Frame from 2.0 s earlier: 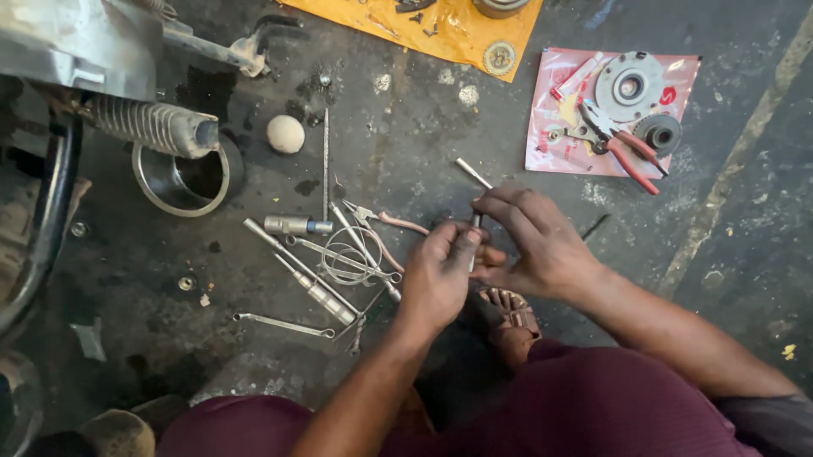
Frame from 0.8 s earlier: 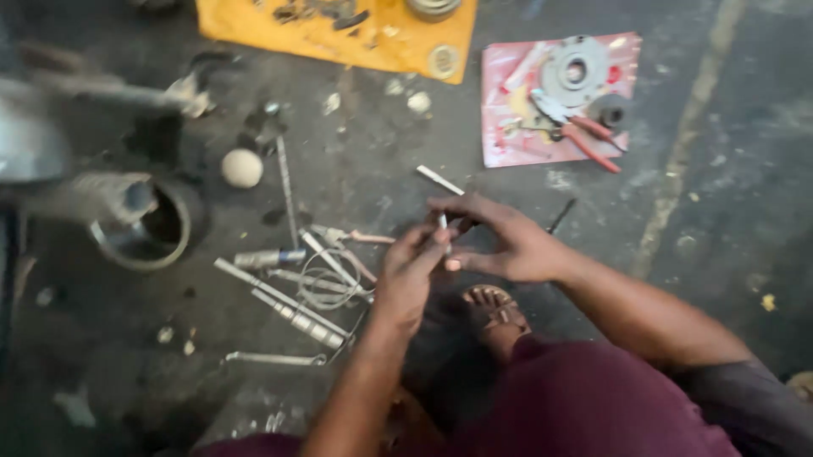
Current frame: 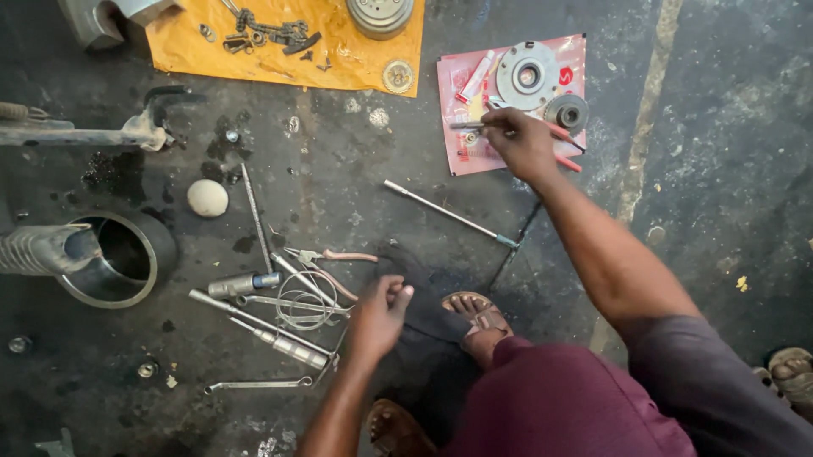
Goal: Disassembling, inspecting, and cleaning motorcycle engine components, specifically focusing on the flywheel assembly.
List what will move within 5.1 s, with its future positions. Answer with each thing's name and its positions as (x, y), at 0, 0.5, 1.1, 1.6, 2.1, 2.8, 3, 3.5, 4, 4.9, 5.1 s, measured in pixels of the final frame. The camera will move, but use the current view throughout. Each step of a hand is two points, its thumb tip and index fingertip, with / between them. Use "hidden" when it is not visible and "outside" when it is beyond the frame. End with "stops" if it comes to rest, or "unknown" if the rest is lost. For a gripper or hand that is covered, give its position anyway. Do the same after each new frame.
short steel shaft pin: (469, 126) (477, 141) stops
red-handled pliers: (554, 136) (540, 114) (557, 131) (612, 118) (586, 127) (586, 127) (586, 127) (586, 127) (589, 135) (394, 233) (378, 242)
dark steel gear with hub: (567, 114) (567, 114) (567, 114) (567, 114) (532, 122) (439, 228) (439, 230) (434, 229) (378, 249) (349, 246) (352, 246)
left hand: (409, 288)/(398, 278) (410, 293)/(401, 282) (412, 295)/(402, 283) (430, 318)/(408, 289) (440, 298)/(431, 292) (444, 251)/(430, 210) (446, 251)/(431, 204) (418, 237)/(417, 193) (362, 260)/(361, 205) (282, 238)/(328, 188) (284, 236)/(328, 184)
right hand: (489, 131)/(489, 117) (515, 147)/(512, 137) (555, 164)/(563, 150) (581, 145)/(621, 133) (531, 141)/(551, 106) (463, 243)/(457, 192) (463, 245)/(465, 198) (459, 223)/(448, 191) (568, 163)/(600, 135) (449, 272)/(416, 223) (457, 275)/(414, 227)

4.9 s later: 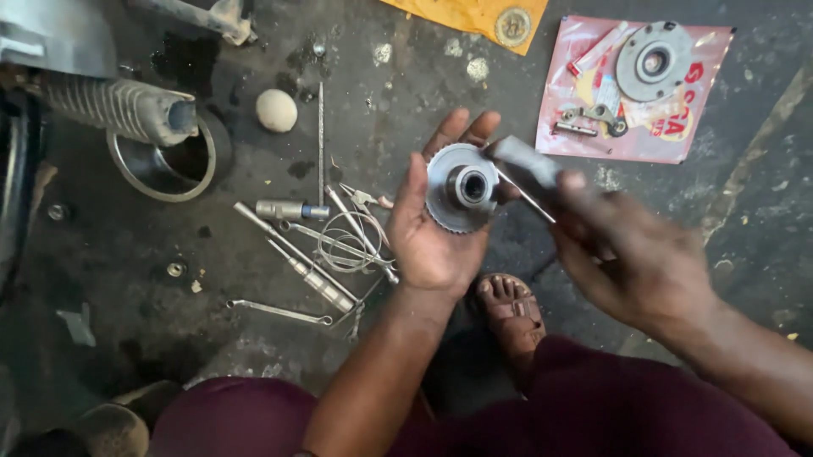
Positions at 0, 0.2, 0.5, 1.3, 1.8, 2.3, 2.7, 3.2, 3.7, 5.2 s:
red-handled pliers: (549, 178) (515, 186) (514, 184) (501, 206) (633, 159) (567, 179) (571, 184) (579, 179) (521, 207) (480, 205)
dark steel gear with hub: (462, 188) (465, 190) (467, 188) (464, 194) (468, 191) (466, 193) (468, 203) (470, 208) (458, 201) (450, 190)
left hand: (408, 160)/(465, 121) (410, 158)/(464, 118) (411, 156)/(465, 114) (410, 159)/(466, 115) (397, 161)/(471, 117) (399, 164)/(469, 118) (467, 205)/(469, 122) (470, 243)/(476, 124) (462, 224)/(450, 117) (385, 179)/(446, 114)
right hand: (557, 243)/(554, 179) (559, 250)/(540, 185) (558, 245)/(538, 182) (547, 256)/(520, 196) (589, 215)/(673, 116) (568, 234)/(591, 146) (568, 240)/(598, 151) (571, 243)/(607, 149) (555, 260)/(550, 192) (550, 261)/(512, 206)

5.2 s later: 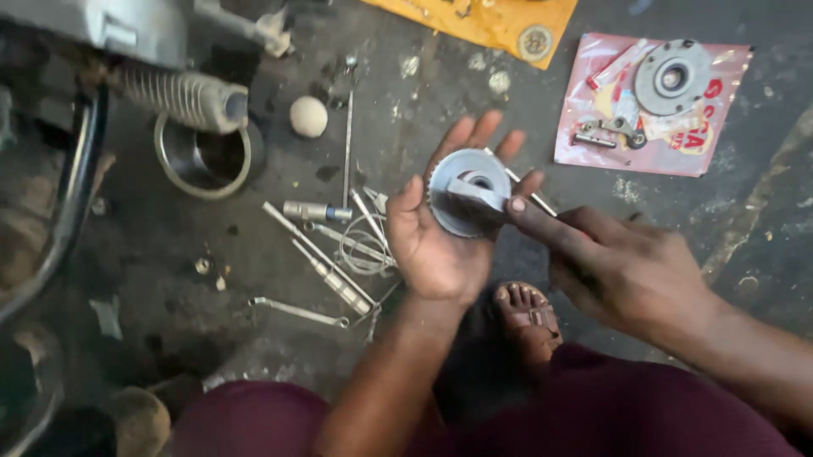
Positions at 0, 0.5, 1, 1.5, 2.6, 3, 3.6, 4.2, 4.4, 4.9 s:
red-handled pliers: (498, 206) (499, 204) (532, 194) (602, 216) (740, 118) (728, 141) stops
dark steel gear with hub: (469, 192) (470, 190) (493, 199) (539, 236) (677, 155) stops
round silver plate with center hole: (672, 77) (672, 77) (672, 77) (672, 77) (672, 77) (676, 70) (583, 240) (432, 268) (438, 262) (453, 254)
left hand: (409, 178)/(467, 121) (412, 178)/(467, 121) (443, 177)/(498, 126) (547, 219)/(544, 215) (530, 211)/(529, 205) (515, 212)/(515, 202) (533, 256)/(509, 186) (378, 296)/(402, 201) (353, 279)/(418, 190) (445, 279)/(449, 228)
right hand: (563, 265)/(528, 208) (568, 270)/(528, 209) (583, 246)/(567, 182) (577, 238)/(592, 215) (701, 129)/(757, 96) (639, 98)/(713, 26) (688, 273)/(579, 194) (449, 343)/(447, 271) (444, 323)/(464, 226) (460, 281)/(490, 225)

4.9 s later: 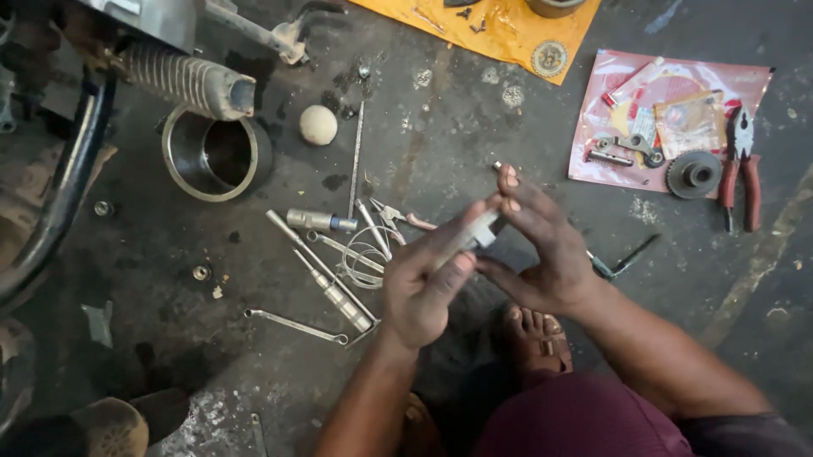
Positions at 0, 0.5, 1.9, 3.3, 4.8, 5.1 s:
round silver plate with center hole: (470, 236) (471, 208) (423, 202) (287, 231) (714, 135) (701, 117)
left hand: (463, 254)/(469, 206) (396, 196)/(439, 161) (398, 230)/(376, 184) (273, 283)/(243, 227) (457, 246)/(454, 230) (470, 319)/(449, 294)
right hand: (475, 268)/(509, 201) (478, 276)/(519, 170) (461, 217)/(469, 160) (355, 192)/(341, 149) (723, 157)/(751, 128) (739, 118)/(762, 94)

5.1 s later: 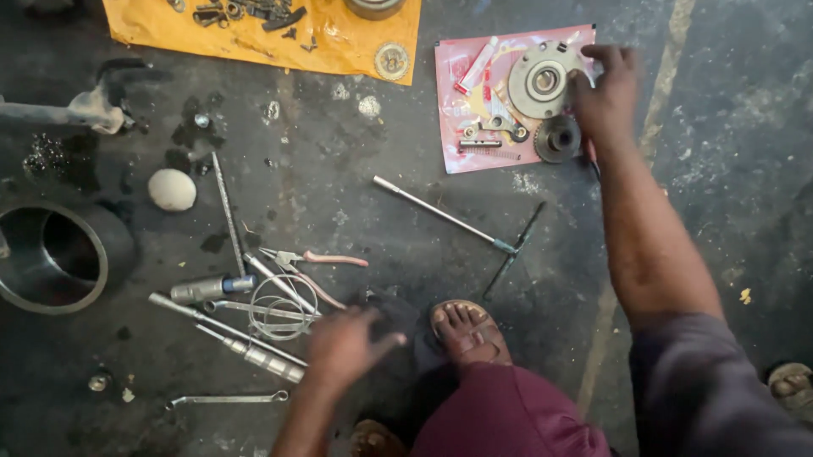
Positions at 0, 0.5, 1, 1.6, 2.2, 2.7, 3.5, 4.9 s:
small white tube with red cap: (478, 65) (476, 69) (472, 92) stops
dark grey rag: (404, 336) (399, 343) (437, 324) (363, 281) (184, 352) (249, 280) (248, 285) (223, 265)
small flat sprocket: (391, 60) (391, 60) (391, 60) (391, 60) (375, 61) (368, 58) (246, 288) hidden
left hand: (400, 335)/(375, 315) (407, 357)/(401, 340) (422, 324)/(421, 283) (348, 293)/(344, 241) (104, 323)/(141, 258) (199, 267)/(223, 222) (135, 304)/(186, 240) (186, 262)/(202, 199)
right hand: (575, 75)/(586, 50) (486, 84)/(488, 68) (451, 271)/(427, 232) (404, 274)/(355, 238) (375, 99)/(373, 78) (370, 69)/(383, 54) (308, 197)/(286, 203) (272, 294)/(240, 241)

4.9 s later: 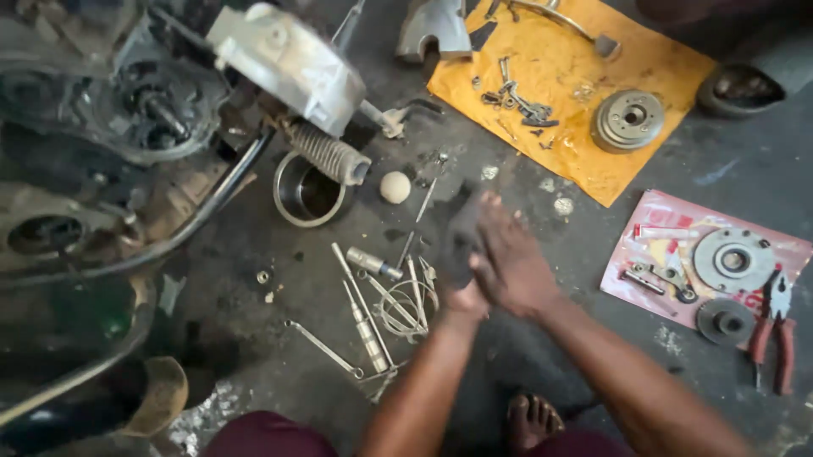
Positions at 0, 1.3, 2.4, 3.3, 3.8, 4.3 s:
dark grey rag: (460, 239) (298, 229) (295, 242) (334, 250) (371, 233) (372, 261)
left hand: (443, 223)/(471, 196) (282, 232)/(301, 223) (276, 233)/(287, 218) (330, 259)/(327, 238) (361, 240)/(368, 235) (378, 271)/(383, 260)
right hand: (469, 276)/(472, 232) (317, 237)/(306, 209) (306, 223)/(308, 203) (336, 234)/(358, 225) (381, 236)/(385, 228) (370, 251)/(376, 230)

